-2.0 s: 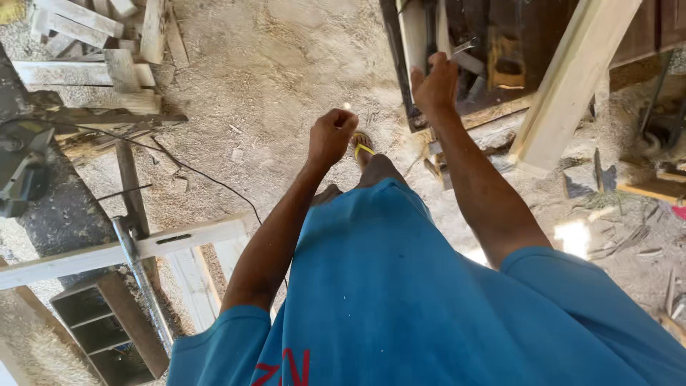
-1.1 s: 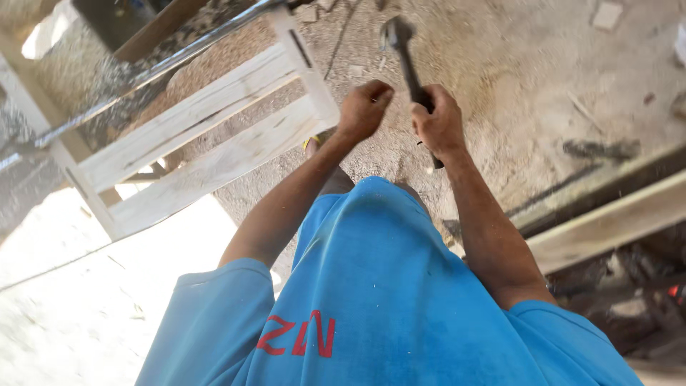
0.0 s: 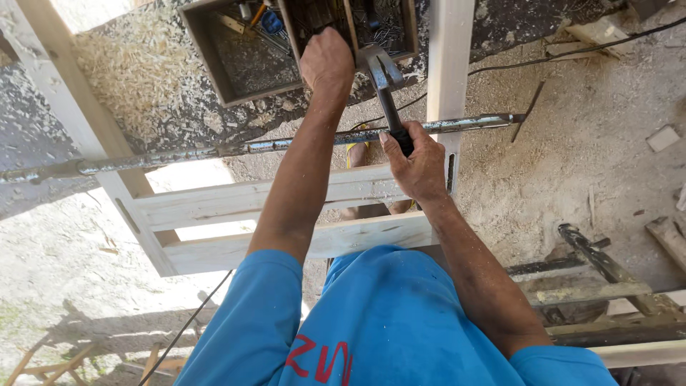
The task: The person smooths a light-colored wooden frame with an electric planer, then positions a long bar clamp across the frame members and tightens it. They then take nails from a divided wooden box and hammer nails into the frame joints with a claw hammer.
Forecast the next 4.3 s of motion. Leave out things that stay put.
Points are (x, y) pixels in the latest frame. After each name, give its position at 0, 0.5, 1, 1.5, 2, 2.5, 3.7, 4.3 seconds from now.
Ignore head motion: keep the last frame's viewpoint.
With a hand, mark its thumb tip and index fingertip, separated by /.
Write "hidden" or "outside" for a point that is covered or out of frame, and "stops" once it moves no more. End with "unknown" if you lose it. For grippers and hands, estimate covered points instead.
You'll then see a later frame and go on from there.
claw hammer: (390, 110) (408, 117) (458, 176) (467, 210) (470, 197) (475, 197) (460, 190) (488, 198)
left hand: (330, 43)/(332, 52) (335, 32)/(328, 24) (396, 120)/(398, 118) (426, 145)/(428, 138) (427, 141)/(429, 135) (426, 142)/(428, 136) (425, 143)/(430, 141) (429, 144)/(428, 133)
right hand: (381, 135)/(393, 132) (397, 144)/(406, 148) (448, 199)/(447, 202) (461, 234)/(459, 233) (476, 221)/(466, 224) (481, 223)/(469, 225) (466, 215)/(459, 214) (496, 237)/(482, 229)

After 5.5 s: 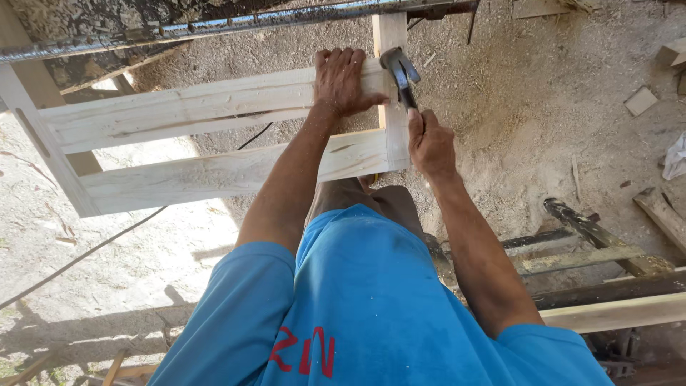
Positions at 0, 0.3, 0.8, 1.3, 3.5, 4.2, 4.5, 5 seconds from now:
claw hammer: (406, 93) (478, 132) (482, 130) (428, 101) (396, 75) (414, 173) (412, 178) (412, 192)
right hand: (415, 113)/(414, 118) (450, 147)/(435, 139) (444, 141)/(435, 132) (425, 123)/(423, 118) (384, 98)/(395, 114) (407, 192)/(409, 201) (410, 198)/(411, 208) (412, 215)/(418, 221)

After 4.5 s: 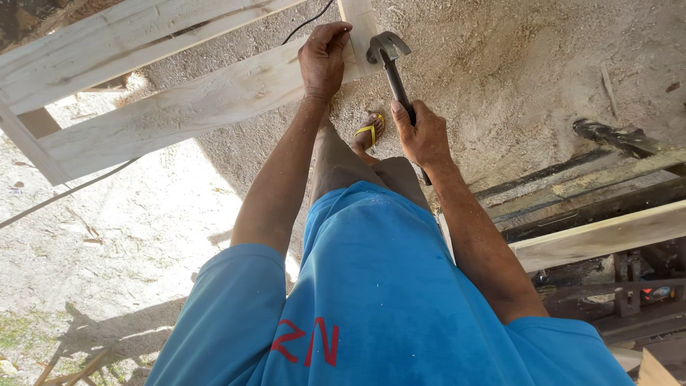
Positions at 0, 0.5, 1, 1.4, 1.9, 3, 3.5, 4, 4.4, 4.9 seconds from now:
claw hammer: (394, 81) (397, 100) (395, 105) (390, 115) (394, 90) (403, 47) (404, 50) (429, 69) (457, 94) (455, 87)
left hand: (345, 33)/(347, 26) (341, 29)/(343, 22) (347, 33)/(348, 28) (346, 34)/(347, 28) (340, 20)/(340, 11) (352, 33)/(353, 27) (351, 31)/(354, 29) (374, 56)/(330, 27) (382, 61)/(336, 41) (383, 59)/(338, 39)
right hand: (395, 105)/(402, 122) (400, 124)/(411, 136) (410, 119)/(420, 104) (401, 130)/(412, 112) (412, 107)/(417, 124) (412, 78)/(414, 95) (412, 89)/(411, 90) (419, 95)/(412, 93) (434, 114)/(422, 100) (429, 105)/(416, 104)

